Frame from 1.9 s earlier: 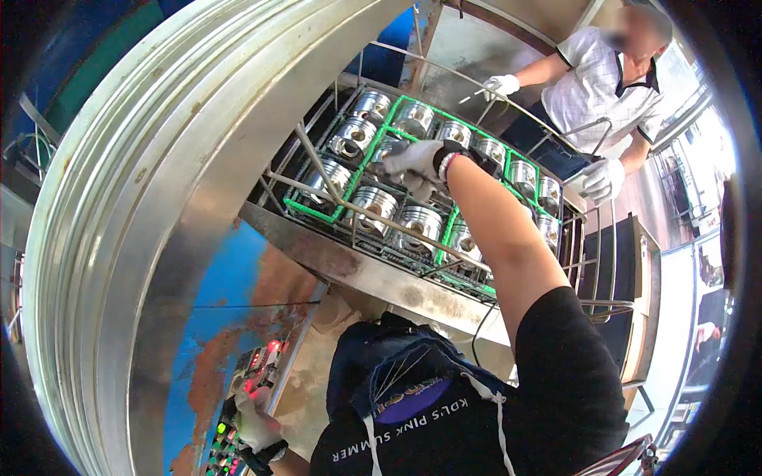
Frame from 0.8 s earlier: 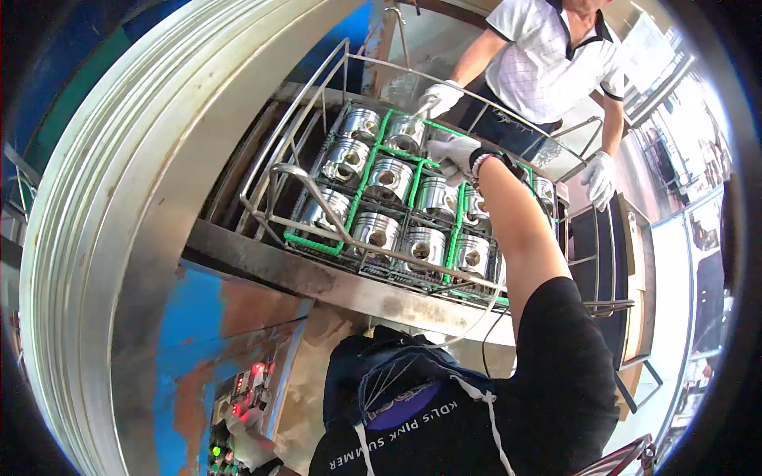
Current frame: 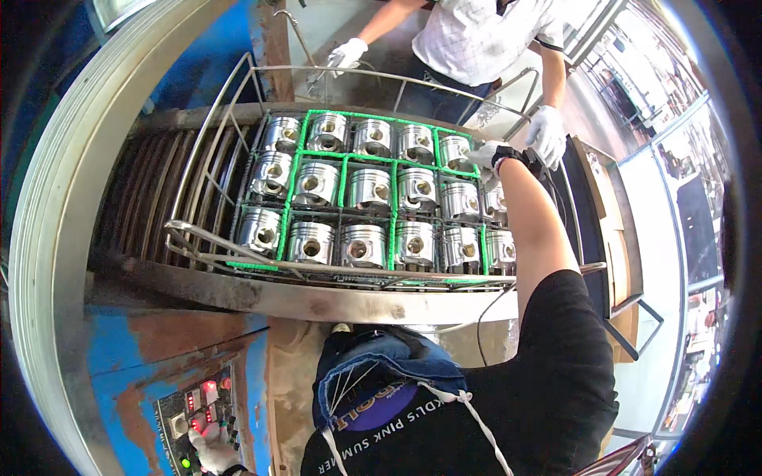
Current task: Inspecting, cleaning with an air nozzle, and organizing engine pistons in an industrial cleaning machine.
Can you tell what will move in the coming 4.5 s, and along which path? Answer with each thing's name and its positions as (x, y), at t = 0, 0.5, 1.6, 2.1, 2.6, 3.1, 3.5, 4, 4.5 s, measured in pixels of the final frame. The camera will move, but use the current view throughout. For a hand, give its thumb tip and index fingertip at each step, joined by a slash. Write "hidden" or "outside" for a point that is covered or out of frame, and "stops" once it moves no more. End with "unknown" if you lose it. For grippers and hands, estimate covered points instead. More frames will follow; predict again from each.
metal air nozzle gun: (473, 156) (511, 176) (329, 241) (519, 290) (488, 263) (457, 281) stops
left hand: (207, 430)/(194, 422) (177, 420)/(177, 412) (262, 328)/(268, 329) (351, 281)/(332, 274) (348, 282)/(327, 270) (379, 252)/(367, 239) (393, 251)/(383, 225) (418, 270)/(420, 235) (430, 259)/(421, 251)
right hand: (466, 157)/(476, 161) (504, 175)/(514, 178) (323, 260)/(338, 243) (509, 295)/(518, 305) (463, 268)/(476, 246) (441, 304)/(470, 271) (497, 305)/(509, 292) (484, 243)/(494, 232) (487, 265)/(493, 260)

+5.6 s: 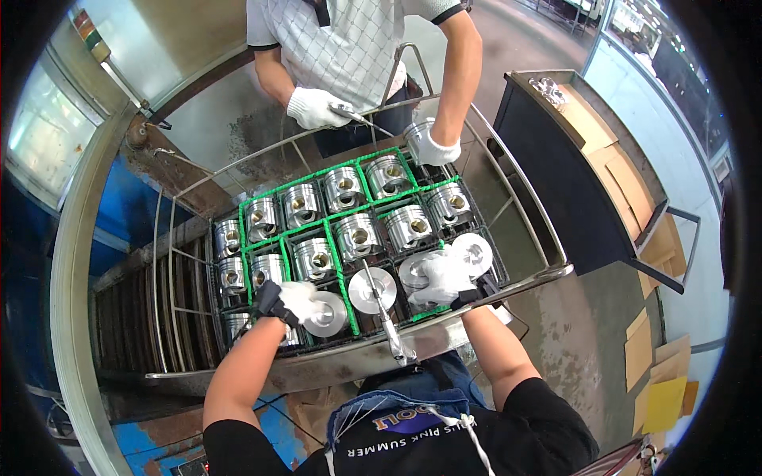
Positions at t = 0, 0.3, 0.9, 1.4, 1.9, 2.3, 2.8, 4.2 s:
silver engine piston: (238, 327) (233, 323) (226, 318) (228, 331) (243, 332) hidden hidden (238, 336)
silver engine piston: (313, 258) (313, 258) (313, 258) (313, 258) (313, 258) (313, 258) (312, 241) (298, 242)
left hand: (324, 308)/(310, 302) (296, 332)/(279, 322) (246, 319)/(234, 318) (237, 336)/(228, 333) (258, 315)/(248, 324) (324, 248)/(308, 233) (334, 260)/(326, 237) (373, 234)/(360, 211)
right hand: (418, 301)/(425, 280) (433, 298)/(438, 291) (408, 301)/(409, 287) (404, 299)/(409, 293) (405, 307)/(412, 302) (406, 298)/(414, 295) (416, 291)/(423, 289) (410, 292)/(414, 287)

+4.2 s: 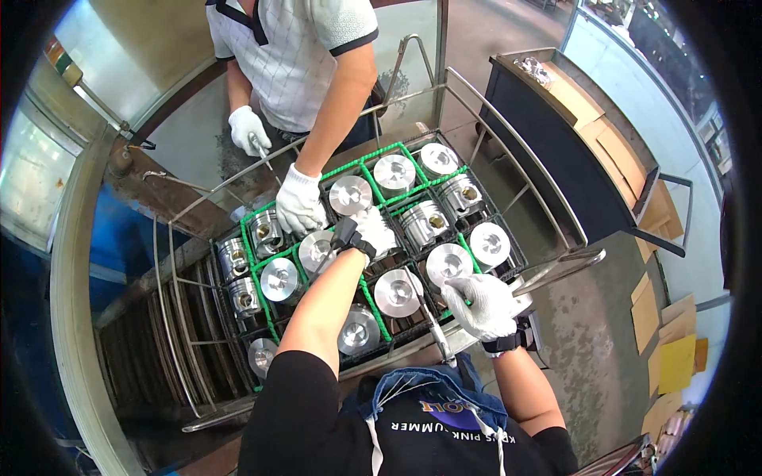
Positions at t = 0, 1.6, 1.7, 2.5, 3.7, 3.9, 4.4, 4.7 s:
metal air nozzle gun: (438, 337) (438, 337) (438, 337) (438, 337) (269, 295) (256, 277) (459, 183) (308, 318)
left hand: (390, 233)/(372, 211) (472, 198)/(455, 174) (472, 198)/(455, 176) (471, 208)/(448, 198) (349, 371)/(341, 368) (352, 371)/(346, 367) (350, 369)/(340, 367) (349, 365)/(339, 363)
right hand: (448, 291)/(451, 286) (445, 291)/(448, 290) (443, 292)/(446, 291) (448, 292)/(452, 289) (272, 309)/(285, 299) (260, 290)/(274, 282) (447, 193)/(461, 175) (309, 329)/(326, 304)

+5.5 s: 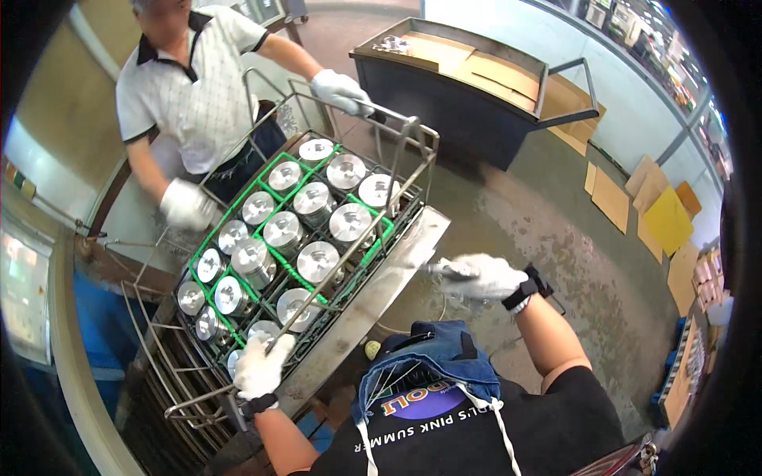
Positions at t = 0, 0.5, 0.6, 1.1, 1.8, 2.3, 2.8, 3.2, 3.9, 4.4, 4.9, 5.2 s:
metal air nozzle gun: (448, 271) (448, 250) (460, 247) (473, 255) (454, 251) (464, 260) (475, 272) (551, 294) (571, 317) (556, 290) (506, 272) (502, 284)
silver engine piston: (380, 193) (380, 193) (380, 193) hidden hidden (367, 182) (340, 203) (498, 217) (517, 245) (513, 228) (359, 172) (388, 159)
left hand: (284, 338)/(268, 339) (348, 213)/(326, 212) (352, 201)/(335, 195) (400, 193)/(391, 184) (390, 202)/(382, 195) (358, 172)/(358, 163) (298, 231)/(280, 185) (444, 224)/(436, 172) (473, 225)/(502, 225) (456, 229)/(474, 207) (273, 180)/(306, 167) (358, 165)/(368, 152)
right hand: (445, 277)/(449, 263) (441, 256)/(441, 254) (449, 260)/(448, 258) (467, 269)/(466, 270) (450, 265)/(451, 265) (460, 271)/(454, 264) (479, 290)/(472, 283) (536, 311)/(532, 301) (553, 336)/(550, 336) (542, 312)/(538, 307) (494, 295)/(488, 290) (491, 301)/(490, 293)

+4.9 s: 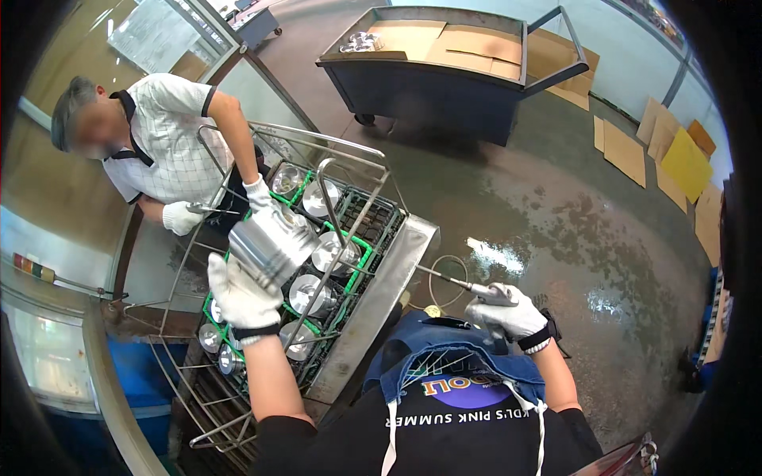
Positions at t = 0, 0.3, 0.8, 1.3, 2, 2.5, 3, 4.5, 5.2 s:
metal air nozzle gun: (482, 290) (484, 299) (472, 271) (437, 245) (418, 290) (424, 304) (493, 305) (462, 299) (447, 273)
silver engine piston: (335, 253) (335, 253) (336, 254) (336, 254) (334, 263) (276, 242) (365, 270) (279, 243) (344, 242)
silver engine piston: (273, 245) (320, 209) (369, 200) stops
left hand: (217, 260)/(248, 232) (305, 209)/(316, 188) (362, 204)/(363, 188) (336, 254)/(321, 232) (332, 254)/(331, 249) (257, 262)/(271, 237) (330, 266)/(349, 246) (263, 254)/(261, 241) (333, 248)/(328, 231)
right hand: (470, 317)/(467, 309) (471, 320)/(474, 308) (455, 286)/(462, 289) (418, 270)/(430, 270) (414, 309)/(421, 303) (418, 321)/(415, 301) (484, 328)/(479, 316) (456, 318)/(456, 301) (435, 290)/(446, 292)

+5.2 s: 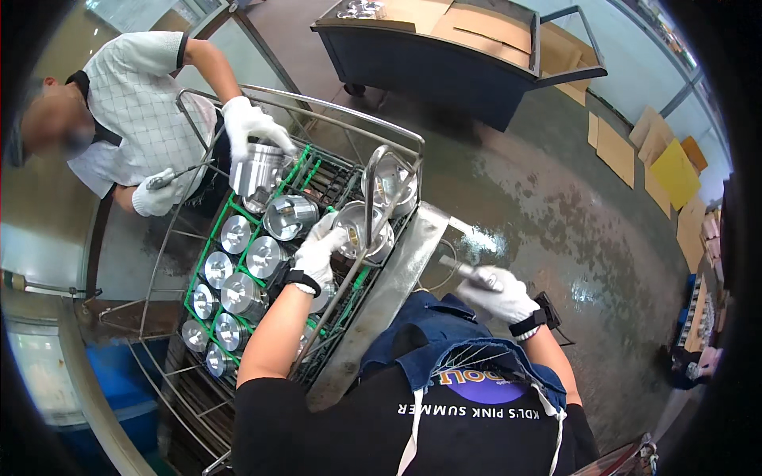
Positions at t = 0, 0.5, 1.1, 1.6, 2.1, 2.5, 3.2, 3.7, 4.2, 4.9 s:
metal air nozzle gun: (474, 274) (466, 262) (461, 291) (475, 285) (546, 304) (571, 334) (554, 340) (456, 309) (435, 293) (403, 293)
silver engine piston: (319, 295) (319, 295) (321, 299) (277, 282) (531, 325) (574, 317) (468, 354) (269, 291) (292, 259) (293, 264)
left hand: (341, 235)/(334, 214) (319, 287)/(294, 259) (325, 291)/(308, 273) (252, 281)/(253, 253) (413, 268)/(445, 246) (459, 273)/(481, 252) (304, 298)/(345, 261) (255, 268)/(244, 239) (295, 254)/(289, 235) (306, 328)/(296, 308)
right hand: (462, 292)/(470, 292) (454, 282)/(462, 276) (452, 311)/(462, 306) (463, 311)/(460, 300) (534, 323)/(530, 319) (565, 348)/(562, 341) (540, 361)/(534, 347) (440, 334)/(448, 325) (418, 315)/(429, 306) (394, 313)/(402, 297)

